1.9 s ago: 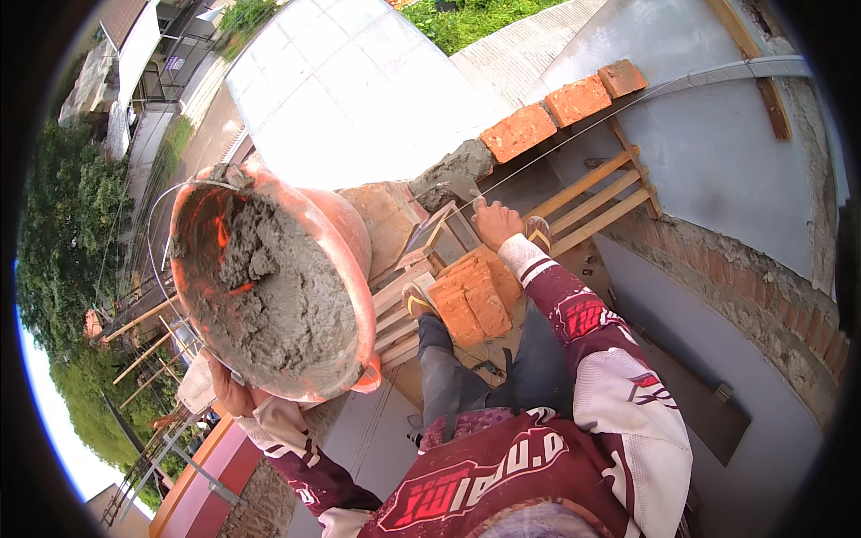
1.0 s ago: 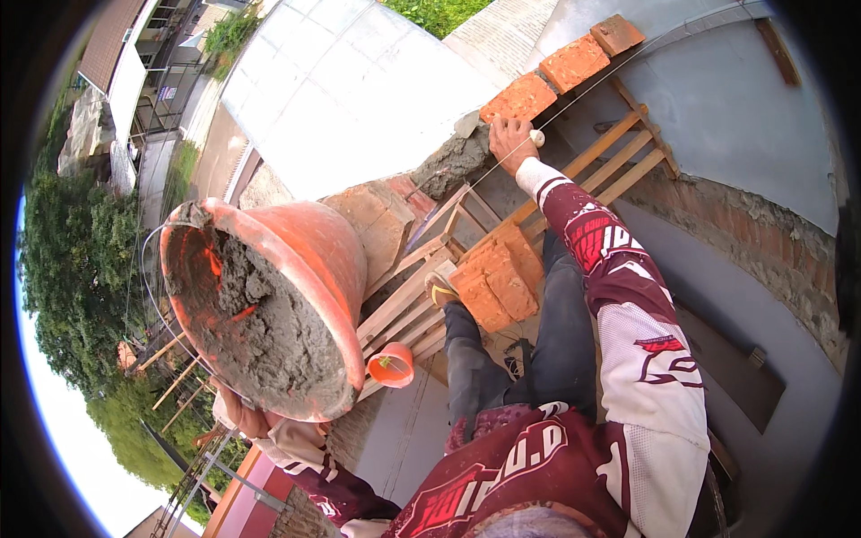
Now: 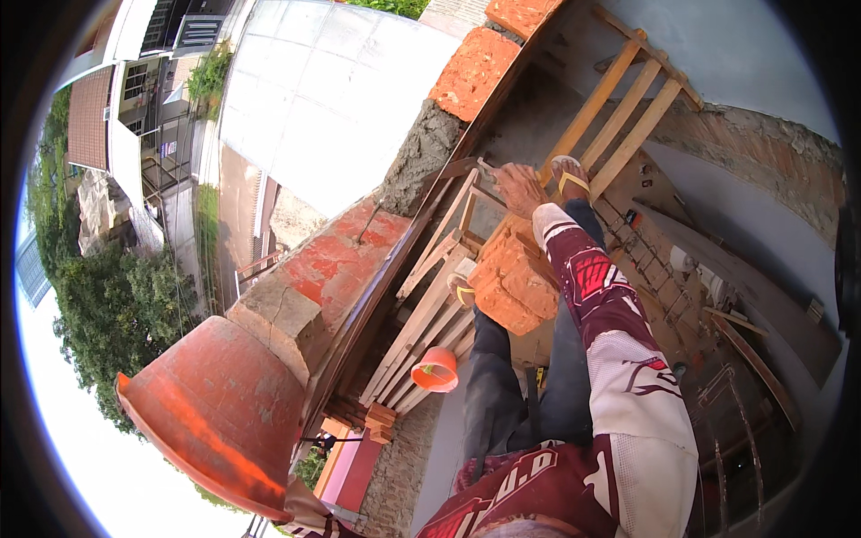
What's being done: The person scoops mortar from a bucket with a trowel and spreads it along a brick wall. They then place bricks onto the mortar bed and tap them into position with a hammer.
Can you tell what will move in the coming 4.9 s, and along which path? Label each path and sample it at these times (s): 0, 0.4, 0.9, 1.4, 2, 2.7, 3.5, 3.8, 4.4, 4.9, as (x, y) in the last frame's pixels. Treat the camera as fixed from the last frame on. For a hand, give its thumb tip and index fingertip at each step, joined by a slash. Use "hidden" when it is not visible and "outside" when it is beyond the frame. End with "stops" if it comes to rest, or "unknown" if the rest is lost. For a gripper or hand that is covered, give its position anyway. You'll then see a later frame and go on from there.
orange mortar bucket: (218, 414) (233, 383) (238, 341) (270, 500) (502, 472) (510, 423) (494, 393) (495, 394) (503, 363) (504, 351)
wooden-handled trowel: (482, 167) (528, 136) (590, 322) (211, 519) (558, 478) (538, 457) (524, 432) (540, 412) (567, 363) (539, 402)
left hand: (235, 452)/(220, 433) (232, 453)/(213, 428) (222, 381)/(224, 379) (221, 480)/(158, 451) (405, 464)/(385, 441) (435, 430)/(404, 387) (427, 406)/(394, 354) (432, 406)/(395, 357) (457, 389)/(429, 341) (453, 375)/(435, 340)
right hand: (499, 188)/(492, 172) (553, 168)/(552, 152) (609, 420)/(629, 356) outside (566, 498)/(588, 476) (594, 480)/(588, 463) (585, 453)/(577, 442) (561, 428)/(567, 401) (599, 401)/(596, 378) (564, 422)/(559, 400)

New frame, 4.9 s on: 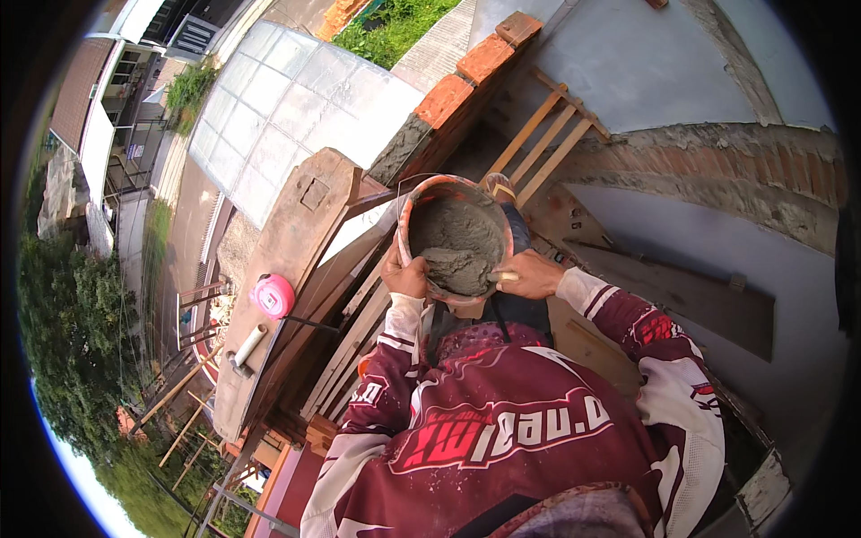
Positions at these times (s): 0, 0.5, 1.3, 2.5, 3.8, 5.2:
orange mortar bucket: (455, 239) (442, 258) (449, 274) (437, 281) (431, 278) (444, 199)
wooden-handled trowel: (482, 274) (495, 188) (453, 102) (447, 91) (456, 136) (457, 189)
left hand: (420, 259)/(409, 233) (427, 290)/(411, 274) (435, 309)/(424, 293) (430, 310)/(425, 300) (419, 313)/(403, 296) (426, 222)/(415, 200)
right hand: (502, 286)/(496, 278) (522, 192)/(516, 187) (477, 116)/(473, 105) (473, 108)/(465, 96) (459, 156)/(463, 150) (477, 207)/(477, 200)

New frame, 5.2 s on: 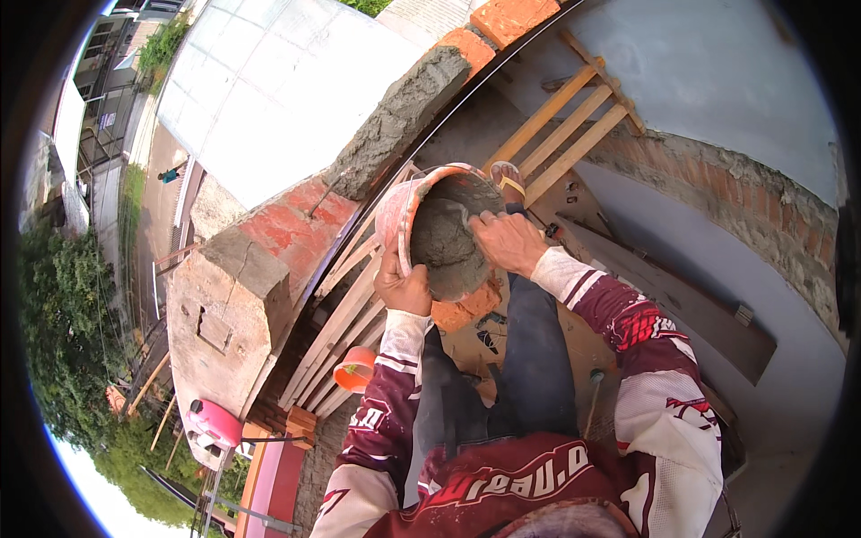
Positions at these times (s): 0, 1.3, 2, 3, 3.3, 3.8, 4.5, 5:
orange mortar bucket: (441, 233) (454, 230) (461, 226) (428, 281) (436, 299) (425, 301) (413, 309) (397, 303)
wooden-handled trowel: (461, 215) (478, 276) (494, 269) (509, 51) (517, 18) (501, 69) (516, 20) (490, 78)
left hand: (413, 269)/(396, 232) (428, 260)/(420, 224) (435, 264)/(424, 227) (414, 323)/(389, 302) (416, 340)/(394, 322) (410, 344)/(405, 349) (397, 349)/(385, 347) (380, 341)/(374, 338)
right hand: (489, 247)/(490, 235) (492, 286)/(492, 280) (504, 276)/(510, 270) (543, 63)/(541, 54) (543, 48)/(543, 36) (528, 95)/(542, 97) (539, 50)/(545, 44) (505, 113)/(510, 99)

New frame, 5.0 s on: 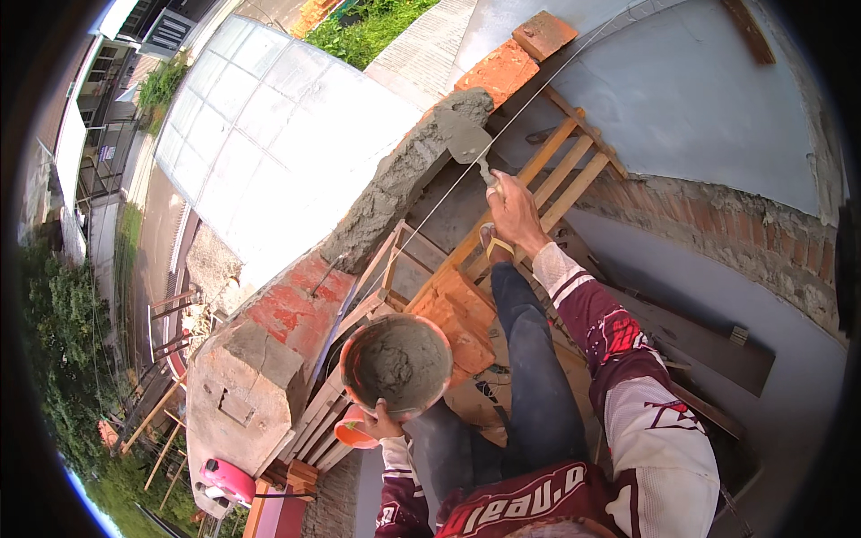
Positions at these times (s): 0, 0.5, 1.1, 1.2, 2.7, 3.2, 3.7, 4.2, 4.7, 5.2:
orange mortar bucket: (396, 366) (398, 359) (437, 299) (437, 293) (464, 278) (460, 283) (426, 302) (411, 366) (417, 357) (421, 362)
wooden-handled trowel: (475, 151) (443, 185) (467, 275) (453, 294) (511, 278) (472, 329) (501, 220) (486, 139) (518, 105) (455, 158)
left hand: (381, 402)/(375, 400) (386, 402)/(379, 399) (426, 338)/(414, 350) (420, 333)/(407, 345) (436, 309)/(424, 319) (420, 305)/(407, 315) (410, 347)/(404, 344) (394, 403)/(386, 393) (402, 401)/(394, 392) (405, 401)/(397, 404)
right hand: (490, 186)/(494, 170) (449, 211)/(457, 214) (489, 301)/(489, 289) (485, 319)/(481, 306) (527, 308)/(526, 289) (488, 345)/(487, 330) (509, 256)/(501, 253) (457, 153)/(460, 151) (533, 117)/(519, 125) (470, 168)/(457, 179)

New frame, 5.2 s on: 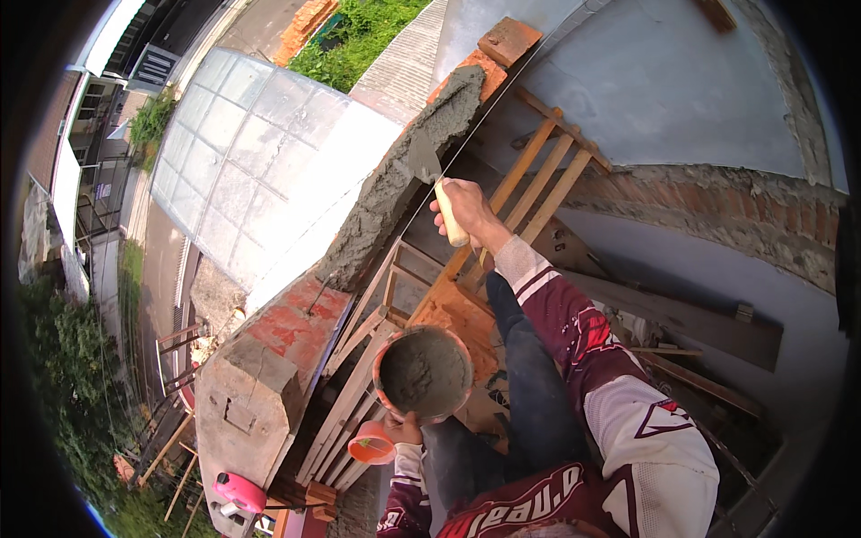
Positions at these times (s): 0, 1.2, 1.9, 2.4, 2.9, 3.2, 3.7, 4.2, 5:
wooden-handled trowel: (432, 172) (495, 49) (493, 103) (478, 132) (452, 208) (428, 192) (410, 209) (408, 223) (395, 166)
left hand: (410, 411)/(403, 415) (417, 407)/(410, 400) (411, 401)/(403, 393) (406, 413)/(396, 403) (402, 413)/(396, 410) (401, 409)/(398, 410) (404, 412)/(402, 417) (405, 413)/(400, 409) (408, 418)/(406, 424)
right hand: (447, 180)/(436, 192) (517, 78)/(513, 67) (509, 122)/(519, 118) (481, 139)/(473, 153) (456, 218)/(454, 231) (434, 205)/(446, 218) (433, 239)/(439, 220) (436, 249)/(439, 228) (431, 171)/(426, 161)

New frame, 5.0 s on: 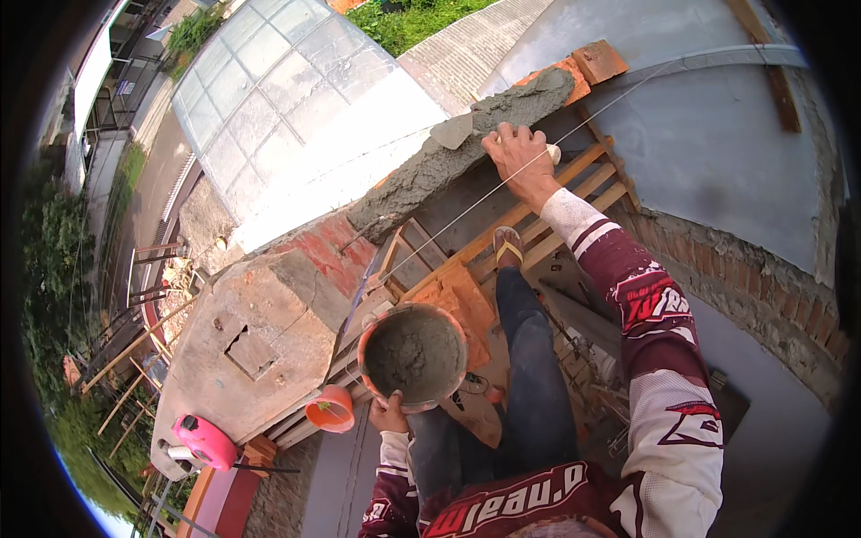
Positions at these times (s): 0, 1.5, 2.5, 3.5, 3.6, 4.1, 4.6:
orange mortar bucket: (413, 356) (404, 351) (476, 307) (488, 302) (494, 300) (489, 316) (511, 294)
wooden-handled trowel: (468, 133) (451, 312) (464, 350) (493, 314) (513, 305) (467, 354) (552, 291)
left hand: (393, 392)/(389, 398) (382, 391)/(377, 396) (435, 330)/(447, 295) (431, 323)/(441, 304) (447, 327)/(451, 319) (439, 328)/(449, 304) (477, 322)/(477, 321)
right hand: (502, 151)/(500, 140) (481, 338)/(477, 322) (474, 365)/(474, 349) (518, 352)/(518, 331) (536, 342)/(540, 315) (483, 374)/(484, 365) (549, 328)/(558, 311)

